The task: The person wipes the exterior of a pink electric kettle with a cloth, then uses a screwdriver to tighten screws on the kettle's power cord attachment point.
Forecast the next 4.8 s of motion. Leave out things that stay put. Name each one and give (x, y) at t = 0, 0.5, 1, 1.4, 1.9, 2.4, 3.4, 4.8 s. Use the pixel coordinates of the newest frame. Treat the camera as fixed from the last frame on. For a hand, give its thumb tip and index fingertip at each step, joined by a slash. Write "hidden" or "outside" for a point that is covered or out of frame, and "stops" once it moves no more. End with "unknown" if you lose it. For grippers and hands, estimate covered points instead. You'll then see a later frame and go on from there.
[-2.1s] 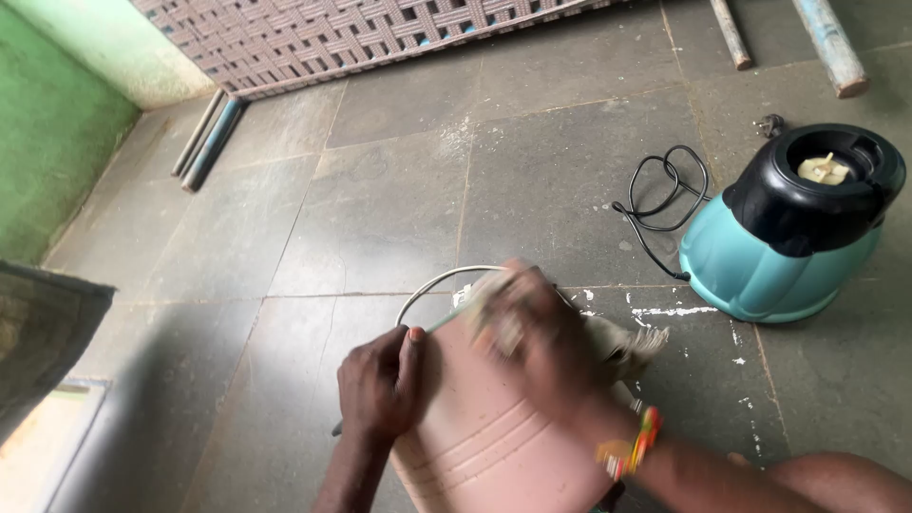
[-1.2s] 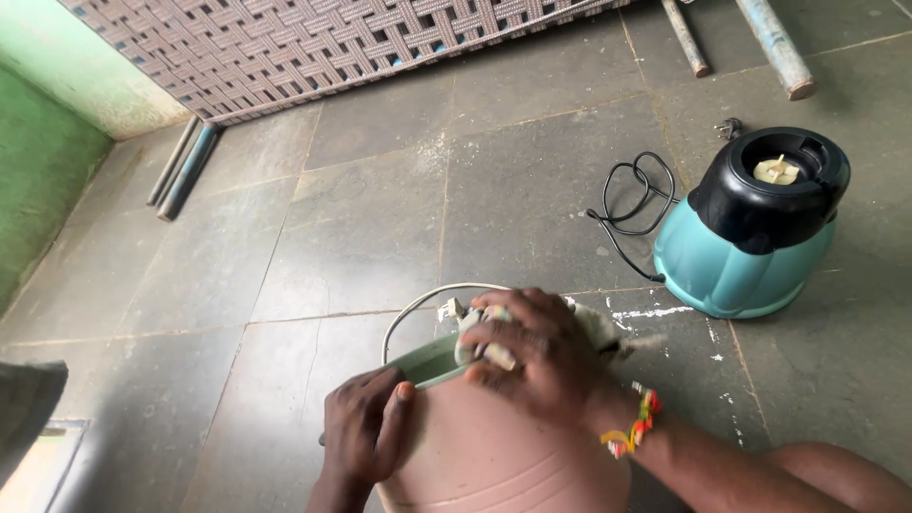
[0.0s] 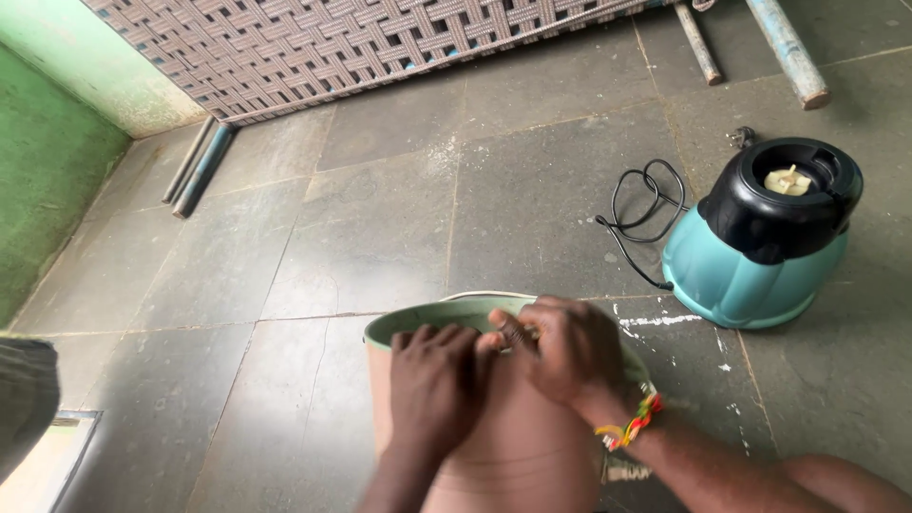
pink electric kettle: (487, 416) (480, 407) (462, 400) (459, 400) (466, 403) (485, 410) (443, 383) (456, 388)
beige striped cloth: (530, 336) (611, 366) (502, 308) (568, 315) (532, 345) (519, 313) (511, 379) (592, 391)
left hand: (489, 341)/(474, 356) (444, 299)/(446, 313) (422, 294)/(419, 327) (398, 297)/(403, 325) (395, 301)/(398, 352) (442, 295)/(433, 341) (402, 289)/(393, 342) (367, 312)/(363, 373)
right hand: (498, 313)/(525, 337) (531, 298)/(529, 322) (500, 308)/(511, 323) (561, 271)/(560, 285) (527, 381)/(546, 344) (511, 313)/(518, 279) (495, 418)/(504, 382) (563, 344)/(585, 303)

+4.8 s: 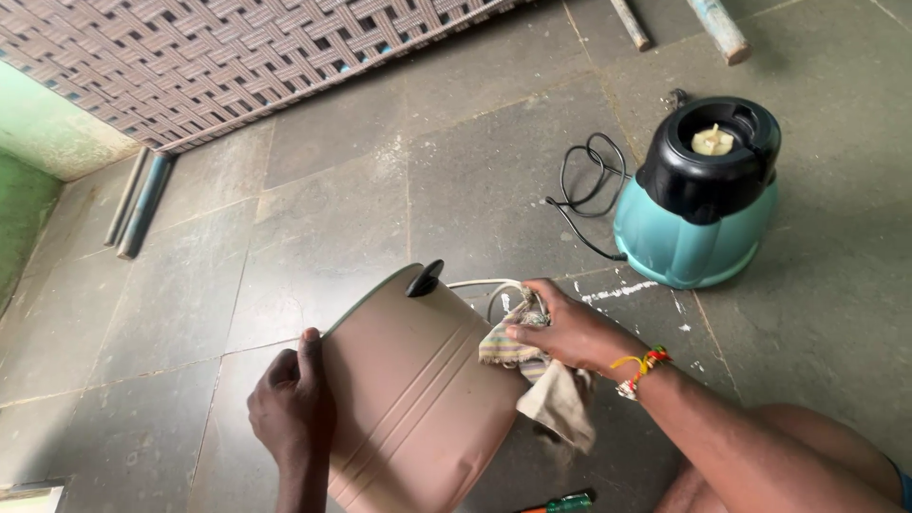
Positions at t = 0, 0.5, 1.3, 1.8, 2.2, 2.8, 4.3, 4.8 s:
pink electric kettle: (410, 392) (412, 399) (402, 399) (387, 411) (390, 416) (405, 397) (397, 413) (387, 420)
beige striped cloth: (542, 373) (544, 384) (556, 394) (513, 395) (477, 384) (486, 385) (608, 374) (608, 374)
orange and green screwdriver: (556, 504) (556, 504) (556, 504) (556, 504) (556, 504) (556, 504) (532, 510) (466, 408)
left hand: (308, 332)/(313, 393) (308, 332)/(313, 398) (277, 358)/(294, 406) (304, 331)/(299, 372) (277, 369)/(303, 399) (292, 337)/(310, 351) (295, 339)/(317, 364) (292, 345)/(314, 370)
right hand: (507, 332)/(526, 289) (513, 345)/(523, 315) (508, 332)/(529, 302) (477, 367)/(478, 333) (452, 385)/(446, 346) (460, 377)/(455, 327) outside/(561, 499) (499, 420)/(477, 386)

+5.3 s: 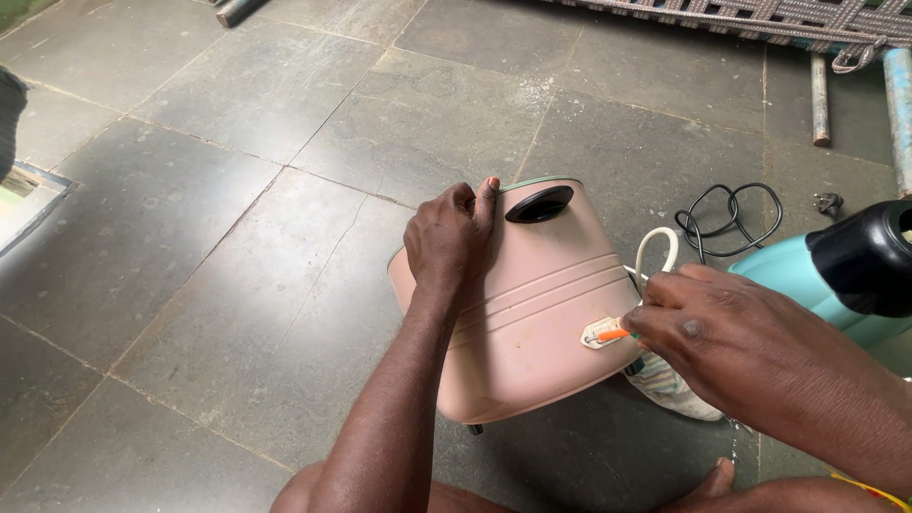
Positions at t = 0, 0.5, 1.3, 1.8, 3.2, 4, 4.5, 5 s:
orange and green screwdriver: (620, 333) (614, 335) (592, 339) (596, 342) (596, 341) (611, 339) (601, 342) (603, 340)
right hand: (652, 356)/(631, 328) (674, 355)/(645, 331) (638, 346)/(656, 328) (640, 352)/(649, 337) (636, 348)/(656, 338) (674, 349)/(687, 319) (641, 363)/(669, 346) (658, 356)/(647, 325)

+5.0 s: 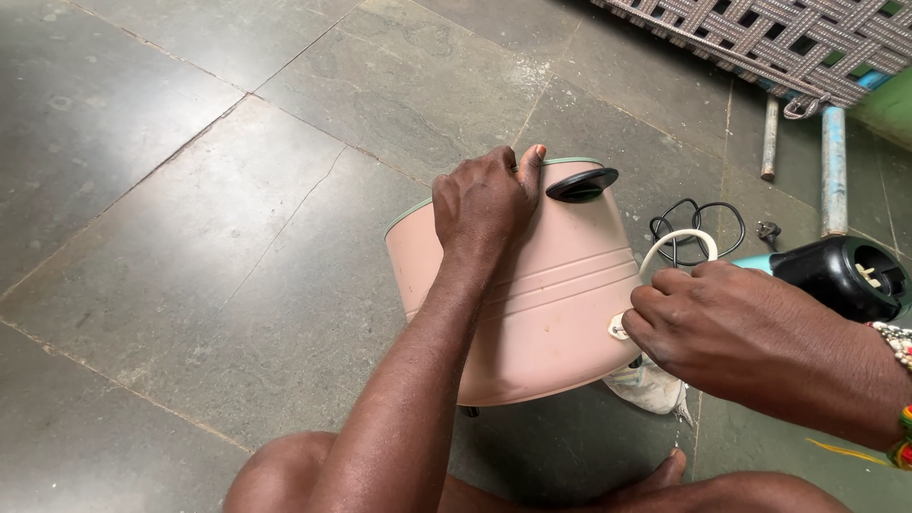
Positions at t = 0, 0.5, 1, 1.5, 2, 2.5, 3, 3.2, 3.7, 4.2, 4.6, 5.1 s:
orange and green screwdriver: (635, 330) (635, 327) (635, 325) (637, 325) (639, 325) (642, 325) (637, 326) (639, 326) (670, 331) (664, 328) (660, 328) (651, 328)
right hand: (681, 351)/(673, 320) (692, 348)/(657, 311) (690, 337)/(660, 304) (694, 352)/(673, 319) (682, 333)/(649, 311) (687, 340)/(683, 324) (689, 345)/(674, 314) (693, 350)/(689, 318) (698, 353)/(692, 326) (694, 350)/(671, 323) (688, 345)/(669, 324) (679, 360)/(650, 315)

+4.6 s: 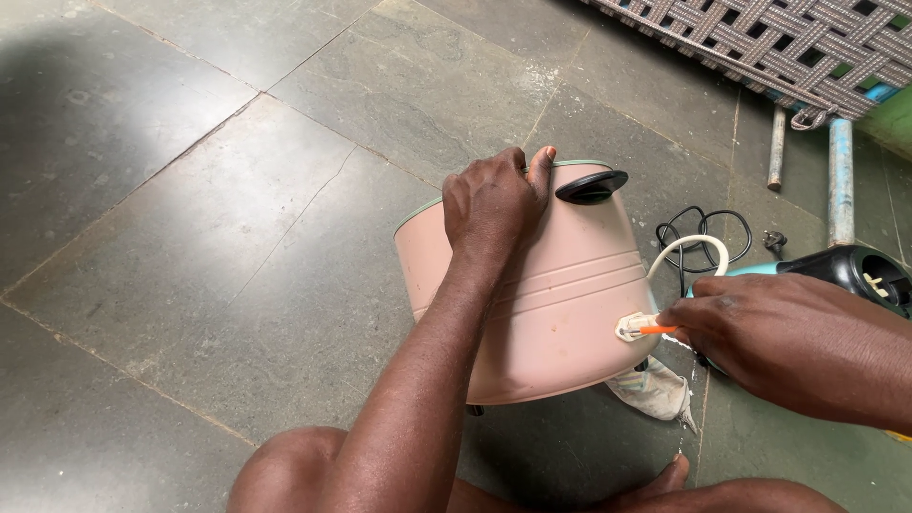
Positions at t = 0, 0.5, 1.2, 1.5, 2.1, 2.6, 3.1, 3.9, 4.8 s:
orange and green screwdriver: (661, 329) (652, 329) (639, 330) (647, 331) (647, 329) (642, 329) (643, 328) (644, 327) (637, 329)
right hand: (688, 346)/(669, 326) (680, 361)/(651, 317) (683, 360)/(669, 314) (703, 360)/(691, 325) (701, 351)/(694, 322) (700, 351)/(674, 314) (686, 354)/(665, 310) (700, 349)/(688, 321) (649, 351)/(658, 329)

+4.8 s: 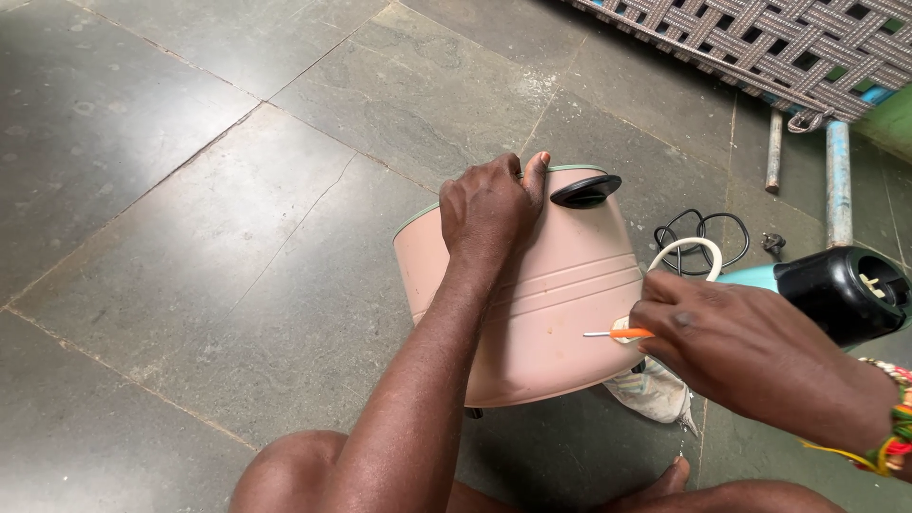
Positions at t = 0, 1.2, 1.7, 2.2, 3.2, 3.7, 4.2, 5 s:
pink electric kettle: (526, 286) (534, 285) (569, 275) (581, 275) (538, 280) stops
orange and green screwdriver: (634, 333) (759, 321) (756, 385) (713, 367) (630, 332) (619, 340) (623, 320) (664, 332)
right hand: (646, 356)/(656, 333) (710, 342)/(724, 341) (721, 408)/(711, 414) (713, 415)/(702, 418) (643, 343)/(651, 326) (637, 349)/(654, 337) (631, 346)/(633, 314) (715, 358)/(689, 338)

